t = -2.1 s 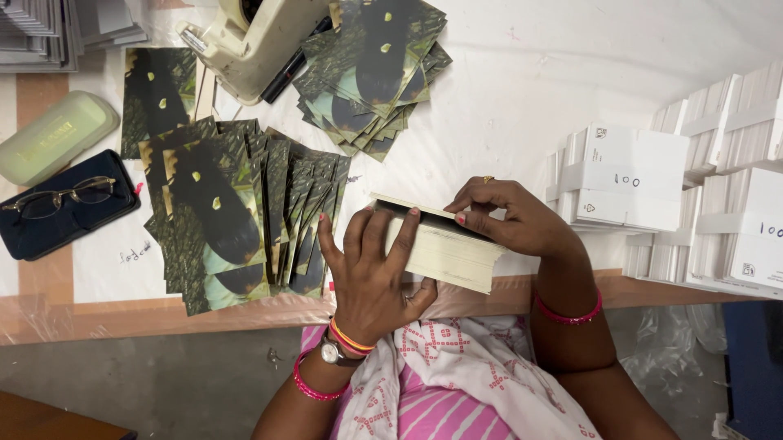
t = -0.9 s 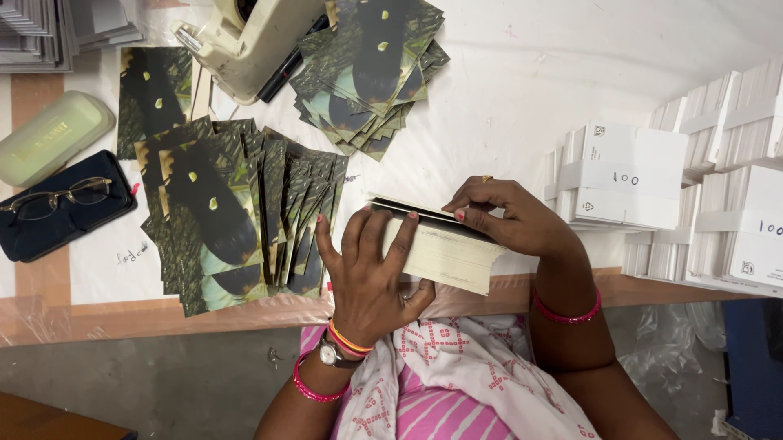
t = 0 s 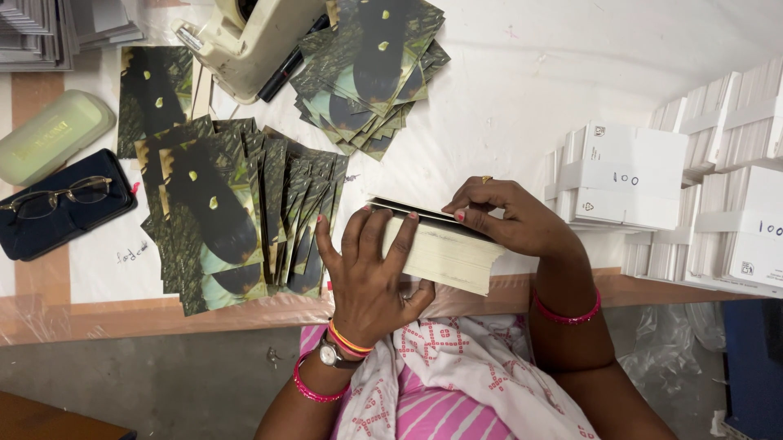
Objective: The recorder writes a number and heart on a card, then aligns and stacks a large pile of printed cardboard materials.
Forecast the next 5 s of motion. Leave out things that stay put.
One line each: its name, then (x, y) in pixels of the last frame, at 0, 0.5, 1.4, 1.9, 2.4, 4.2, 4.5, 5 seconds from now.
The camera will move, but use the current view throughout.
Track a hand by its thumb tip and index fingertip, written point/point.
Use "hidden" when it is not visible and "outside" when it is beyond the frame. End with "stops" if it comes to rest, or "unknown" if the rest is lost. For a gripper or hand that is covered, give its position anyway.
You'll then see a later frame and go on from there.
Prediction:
stack of printed cards: (438, 246) (436, 246) (434, 246) (425, 257) (446, 271) (619, 15) (623, 28) (595, 43)
left hand: (431, 275)/(412, 212) (432, 277)/(416, 209) (428, 276)/(407, 206) (383, 271)/(382, 205) (428, 294)/(376, 217) (414, 288)/(401, 262) (416, 287)/(408, 268) (415, 288)/(409, 270)
right hand: (458, 217)/(454, 218) (459, 220)/(450, 216) (455, 245)/(445, 221) (438, 284)/(474, 228) (470, 298)/(524, 214) outside outside (622, 39)/(641, 38)

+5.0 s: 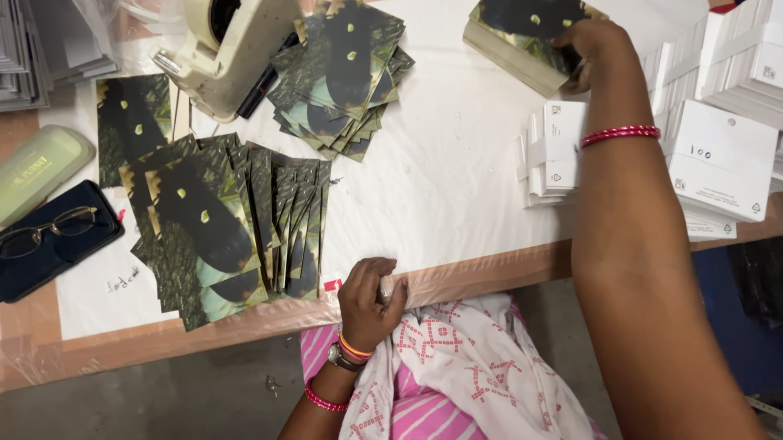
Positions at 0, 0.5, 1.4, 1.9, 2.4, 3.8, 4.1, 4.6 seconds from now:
stack of printed cards: (529, 39) (517, 49) (513, 41) (514, 36) (528, 47) stops
batch of printed cards: (225, 227) (225, 227) (225, 227) (225, 227) (225, 227) (268, 232) (278, 230) (406, 266)
left hand: (400, 278)/(392, 262) (399, 279)/(391, 262) (399, 280)/(390, 263) (397, 282)/(389, 265) (318, 286)/(289, 265) (262, 264)/(195, 250) (261, 279)/(202, 260) (370, 261)/(330, 223)
right hand: (556, 39)/(573, 37) (474, 36)/(511, 3) (509, 69)/(527, 6) (499, 70)/outside unknown

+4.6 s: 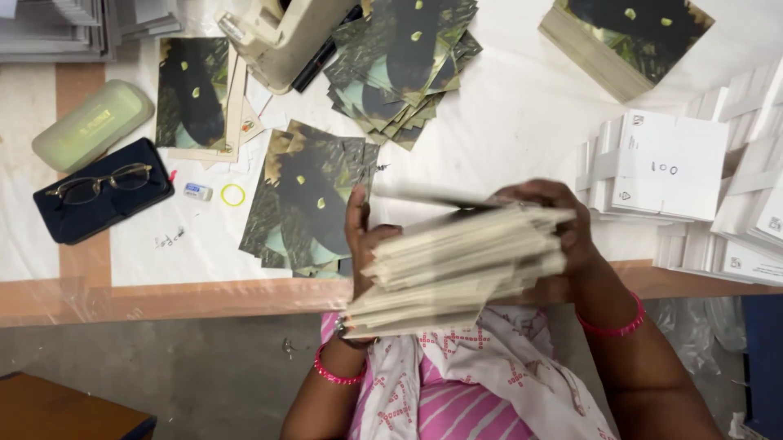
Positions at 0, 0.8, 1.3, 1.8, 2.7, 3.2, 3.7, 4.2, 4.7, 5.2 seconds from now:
batch of printed cards: (455, 266) (482, 238) (470, 226) (466, 233) (464, 220) (466, 238) (465, 226) (469, 245) (469, 247) (477, 241)
left hand: (414, 252)/(378, 208) (456, 259)/(442, 202) (460, 293)/(395, 178) (465, 290)/(371, 180) (453, 295)/(381, 182) (460, 291)/(421, 198) (429, 293)/(380, 181) (457, 279)/(420, 197) (454, 275)/(392, 195) (467, 277)/(448, 221)
right hand: (531, 260)/(522, 189) (500, 260)/(557, 168) (473, 288)/(544, 178) (464, 264)/(512, 182) (467, 268)/(501, 190) (474, 267)/(529, 193) (460, 273)/(547, 187) (465, 268)/(517, 185) (481, 277)/(553, 214) (491, 271)/(514, 238)

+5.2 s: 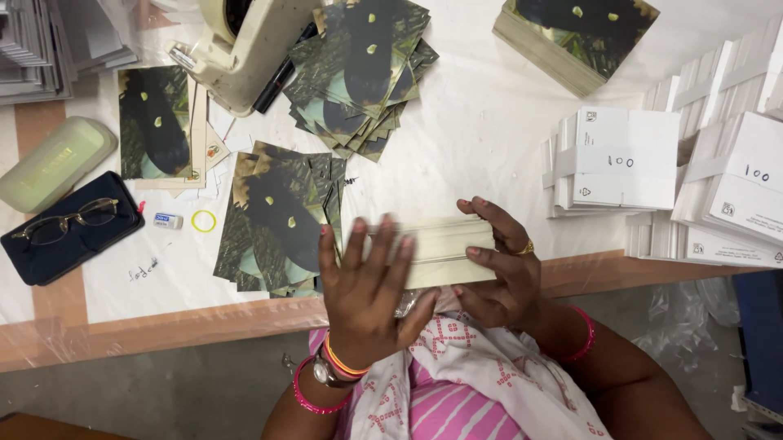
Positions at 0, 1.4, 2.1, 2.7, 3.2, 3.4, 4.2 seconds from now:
batch of printed cards: (434, 252) (440, 260) (449, 245) (431, 252) (437, 242) stops
left hand: (431, 286)/(403, 235) (427, 289)/(375, 216) (414, 286)/(389, 220) (380, 299)/(340, 190) (402, 266)/(368, 201) (399, 259)/(369, 182) (444, 283)/(430, 233)
right hand: (454, 278)/(469, 246) (458, 277)/(480, 204) (469, 259)/(488, 188) (464, 278)/(502, 206) (468, 266)/(507, 204) (464, 266)/(514, 207) (459, 272)/(477, 243)

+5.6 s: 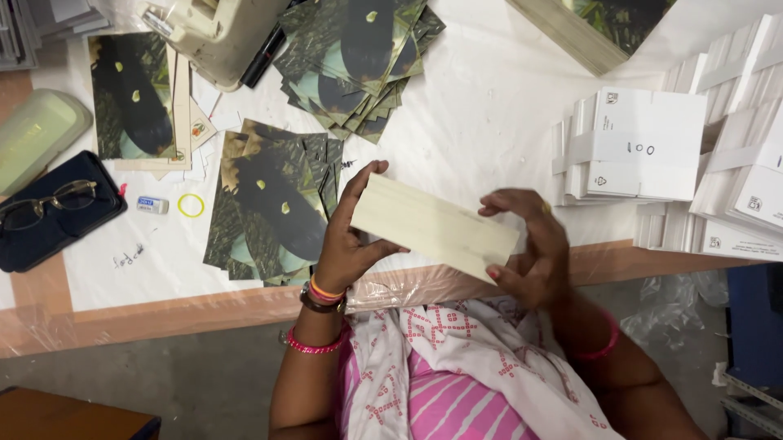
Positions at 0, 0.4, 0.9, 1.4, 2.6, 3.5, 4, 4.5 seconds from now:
left hand: (411, 251)/(374, 163) (417, 247)/(353, 180) (439, 280)/(414, 236) (432, 282)/(411, 247) (439, 297)/(417, 251) (444, 295)/(417, 240) (444, 296)/(412, 252) (445, 294)/(415, 244)
right hand: (485, 268)/(493, 198) (459, 272)/(441, 194) (463, 266)/(438, 194) (460, 266)/(438, 193) stops

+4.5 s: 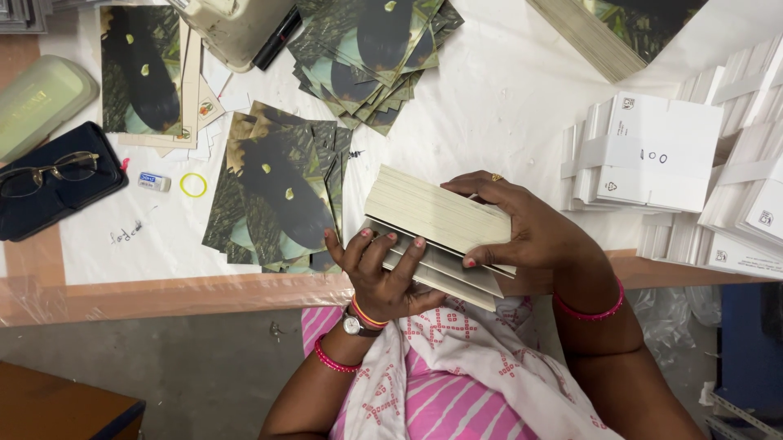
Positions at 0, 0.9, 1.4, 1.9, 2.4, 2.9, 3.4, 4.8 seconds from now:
left hand: (448, 296)/(421, 243) (450, 294)/(418, 244) (452, 290)/(419, 238) (453, 290)/(420, 239) (449, 285)/(415, 246) (450, 285)/(419, 238) (450, 283)/(420, 237) (450, 277)/(419, 231)

